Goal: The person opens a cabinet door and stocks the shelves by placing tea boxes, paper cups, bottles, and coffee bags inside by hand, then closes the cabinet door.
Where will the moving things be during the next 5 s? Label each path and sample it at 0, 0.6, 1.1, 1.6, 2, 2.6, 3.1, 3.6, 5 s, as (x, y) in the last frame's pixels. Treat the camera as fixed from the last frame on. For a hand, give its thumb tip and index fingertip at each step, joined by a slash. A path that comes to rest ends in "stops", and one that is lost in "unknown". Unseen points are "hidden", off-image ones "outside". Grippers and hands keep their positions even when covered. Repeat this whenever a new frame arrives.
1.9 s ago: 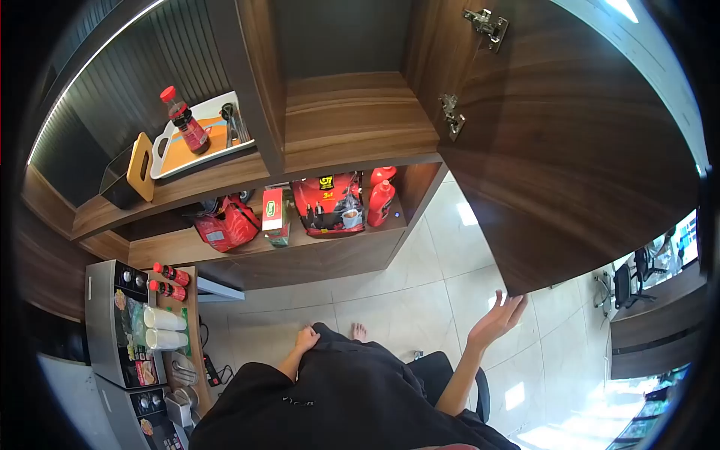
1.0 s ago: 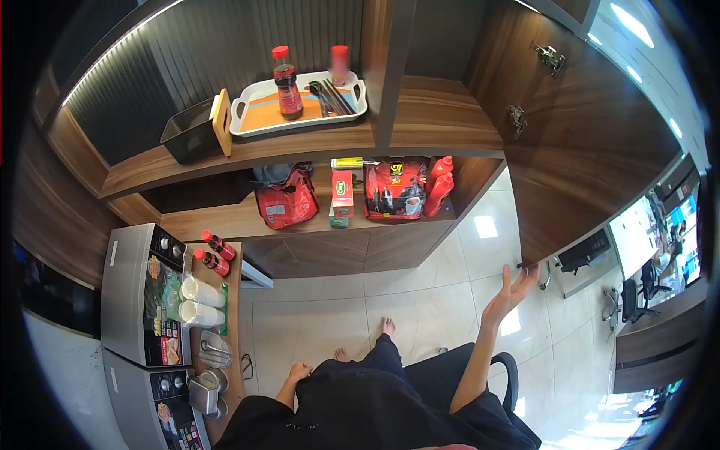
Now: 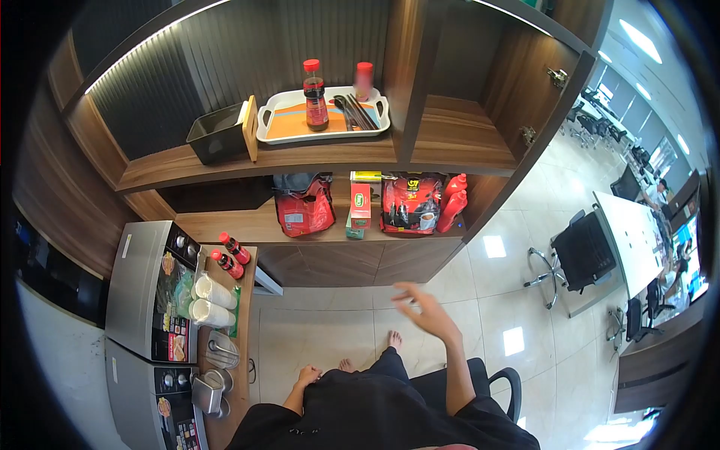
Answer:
wooden cabinet door: (546, 135) (546, 135) (546, 135) (546, 135) (546, 135) (546, 135) (546, 116) (538, 113) (521, 106)
left hand: (322, 371)/(317, 371) (314, 377)/(310, 377) (316, 380)/(310, 379) (341, 360)/(337, 360) (412, 309)/(407, 308) (497, 268)/(500, 257) (518, 224)/(521, 206) (541, 123)/(545, 97) (533, 42)/(533, 24)
right hand: (400, 310)/(398, 286) (407, 383)/(406, 382) (409, 401)/(411, 396) (420, 374)/(420, 371) (454, 335)/(454, 330) (554, 144)/(563, 132) (579, 62)/(582, 52) (566, 53)/(566, 41) (539, 38)/(540, 26)

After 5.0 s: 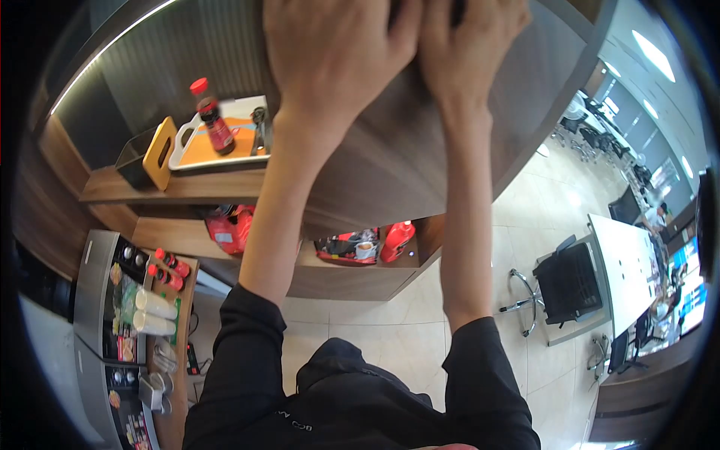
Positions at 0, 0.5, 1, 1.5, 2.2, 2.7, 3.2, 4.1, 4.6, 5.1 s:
wooden cabinet door: (399, 129) (419, 117) (420, 98) (409, 83) (417, 79) (427, 85) (423, 85) (428, 72) (429, 76) (431, 78)
left hand: outside outside outside outside outside outside outside (384, 58)/(377, 8) (394, 113)/(392, 71) (398, 122)/(395, 85)
right hand: outside outside outside outside outside outside outside (391, 89)/(386, 92) (373, 149)/(382, 147) (375, 155)/(384, 155)

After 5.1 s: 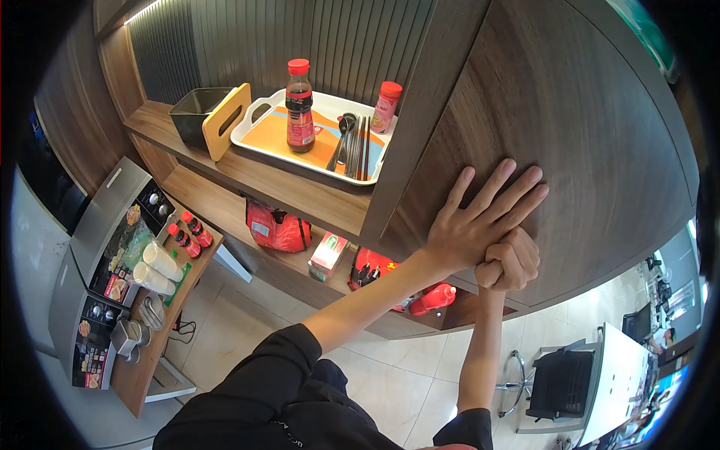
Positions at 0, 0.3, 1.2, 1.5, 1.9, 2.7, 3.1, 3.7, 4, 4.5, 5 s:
wooden cabinet door: (534, 157) (532, 159) (530, 156) (533, 152) (534, 149) (537, 204) stops
right hand: (486, 251)/(493, 254) (486, 249)/(492, 252) (485, 246)/(491, 248) (483, 247)/(491, 247) (483, 249)/(491, 249) (443, 335)/(438, 339) (392, 431)/(389, 431) (382, 432)/(378, 425) (378, 427)/(373, 419) (376, 423)/(371, 415) (379, 416)/(374, 407)

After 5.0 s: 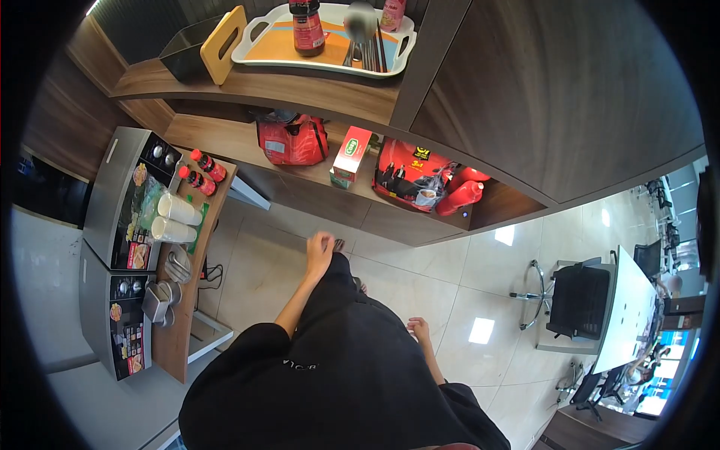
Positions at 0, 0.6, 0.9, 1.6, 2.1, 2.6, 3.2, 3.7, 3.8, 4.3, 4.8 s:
left hand: (333, 240)/(331, 237) (427, 117)/(408, 91) (425, 116)/(407, 99) (435, 118)/(412, 104) (537, 71)/outside (542, 91)/(557, 46) (539, 90)/(552, 41) unknown
right hand: (414, 326)/(408, 317) (417, 319)/(415, 313) (416, 336)/(414, 329) (420, 336)/(416, 329) (517, 220)/(515, 213) (516, 114)/(515, 104) (468, 84)/(472, 85) (459, 71)/(488, 102) (457, 73)/(487, 103) (458, 87)/(491, 118) (460, 89)/(488, 117)

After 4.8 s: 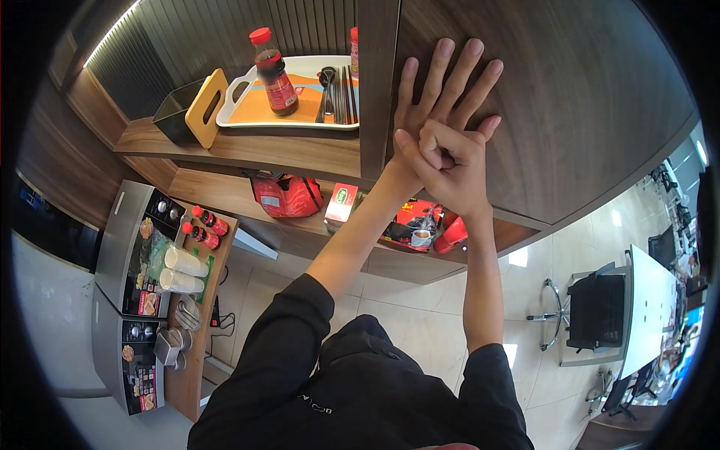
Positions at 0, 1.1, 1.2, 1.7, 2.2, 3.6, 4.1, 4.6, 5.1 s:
wooden cabinet door: (534, 99) (534, 99) (534, 99) (537, 105) (530, 117) (661, 287) (638, 295) (624, 277) (624, 277)
left hand: (496, 116)/(496, 64) (501, 135)/(498, 74) (502, 138)/(468, 68) (430, 115)/(408, 93) (417, 143)/(405, 111) (507, 425)/(501, 425) (505, 426)/(514, 419) (393, 330)/(390, 316) (340, 283)/(328, 272)
right hand: (403, 138)/(437, 161) (408, 167)/(446, 185) (408, 187)/(449, 201) (419, 235)/(432, 233) (417, 211)/(417, 204) (490, 347)/(481, 326) (533, 369)/(528, 370) (534, 367)/(531, 331) (367, 258)/(378, 239)

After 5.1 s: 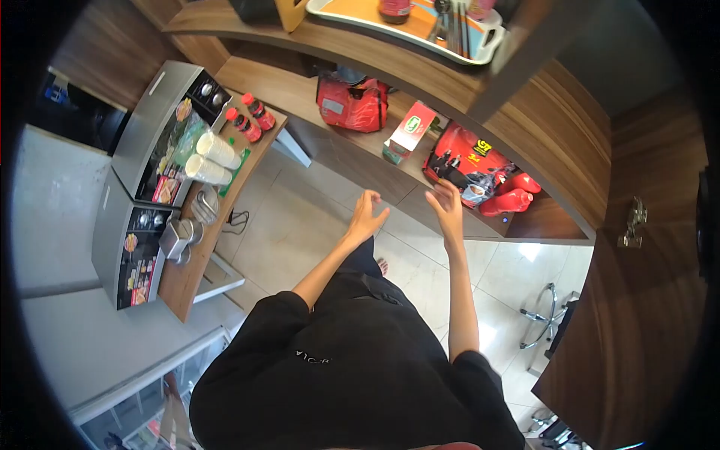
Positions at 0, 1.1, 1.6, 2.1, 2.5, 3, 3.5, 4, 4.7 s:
red tea box: (413, 128) (410, 178) (569, 231) (603, 178) (619, 163) (628, 134) (629, 123) (628, 124) (615, 119)
left hand: (387, 210)/(378, 195) (387, 218)/(391, 202) (501, 267)/(526, 240) (573, 197)/(574, 180) (585, 177)/(589, 157) (598, 147)/(604, 127) (604, 141)/(615, 119) (597, 139)/(599, 122) (477, 219)/(495, 187)
right hand: (429, 195)/(443, 180) (422, 212)/(428, 202) (545, 272)/(563, 255) (596, 205)/(602, 196) (593, 182)/(595, 180) (601, 150)/(605, 149) (604, 140)/(609, 139) (604, 140)/(608, 139) (517, 217)/(524, 216)

